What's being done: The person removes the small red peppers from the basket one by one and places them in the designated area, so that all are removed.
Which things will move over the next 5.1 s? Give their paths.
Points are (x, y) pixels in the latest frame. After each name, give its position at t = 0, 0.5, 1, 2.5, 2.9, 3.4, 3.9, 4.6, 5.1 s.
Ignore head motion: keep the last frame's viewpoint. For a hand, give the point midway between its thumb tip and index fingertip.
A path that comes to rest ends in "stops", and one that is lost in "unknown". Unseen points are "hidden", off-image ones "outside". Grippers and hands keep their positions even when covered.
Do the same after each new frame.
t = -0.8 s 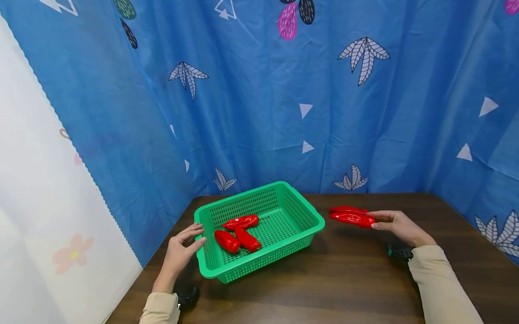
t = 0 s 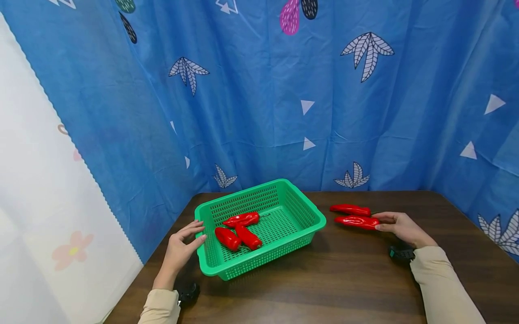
right hand: (376, 224) (379, 222) (382, 219) (345, 204) (328, 200) (299, 200) (280, 198) (268, 211) (256, 221)

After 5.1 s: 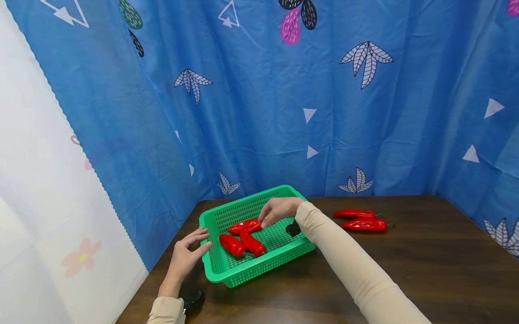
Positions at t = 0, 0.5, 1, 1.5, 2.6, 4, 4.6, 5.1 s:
small red pepper: (252, 243) (252, 243) (252, 243) (252, 243) (251, 245) (249, 247) (244, 235) (240, 231)
right hand: (259, 226) (255, 234) (255, 238) (256, 245) (259, 252) (260, 250) (256, 238) (253, 231)

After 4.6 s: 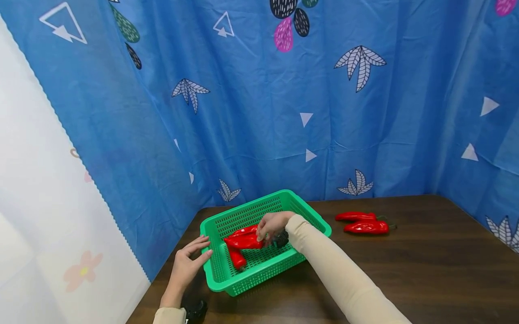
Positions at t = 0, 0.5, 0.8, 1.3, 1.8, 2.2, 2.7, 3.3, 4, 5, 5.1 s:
small red pepper: (245, 241) (241, 237) (240, 234) (240, 228) (237, 229) (240, 232) (244, 233) (252, 235) (270, 238) (294, 230) (298, 230)
right hand: (257, 243) (254, 236) (253, 233) (255, 227) (254, 225) (258, 230) (263, 231) (271, 232) (287, 236) (312, 227) (315, 227)

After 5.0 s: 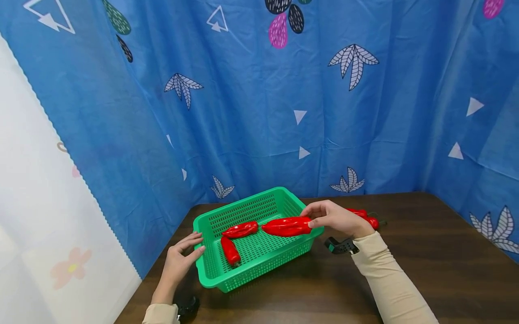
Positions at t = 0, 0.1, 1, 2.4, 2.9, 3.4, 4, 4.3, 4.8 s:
small red pepper: (287, 227) (291, 227) (326, 220) (341, 222) (345, 224) (353, 228) (355, 232) stops
right hand: (304, 224) (308, 224) (338, 219) (355, 219) (360, 220) (371, 224) (372, 227) (373, 229) (375, 231)

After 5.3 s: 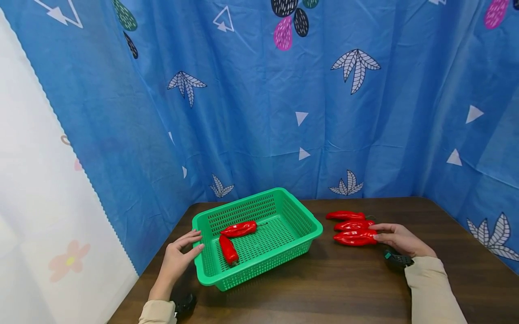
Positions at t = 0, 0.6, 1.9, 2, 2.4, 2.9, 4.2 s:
right hand: (374, 236) (375, 235) (376, 234) (378, 232) (372, 223) (342, 215) (276, 204)

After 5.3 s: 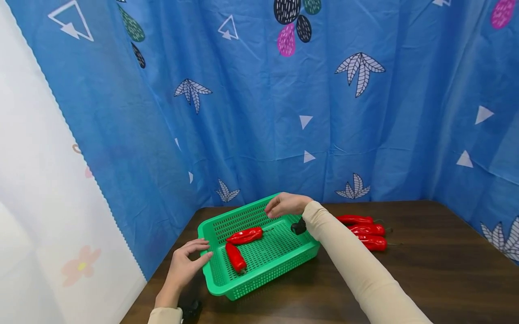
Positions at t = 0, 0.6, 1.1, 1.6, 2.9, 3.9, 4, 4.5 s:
right hand: (267, 216) (264, 222) (261, 226) (259, 229) (257, 239) (258, 242) (258, 241) (257, 236)

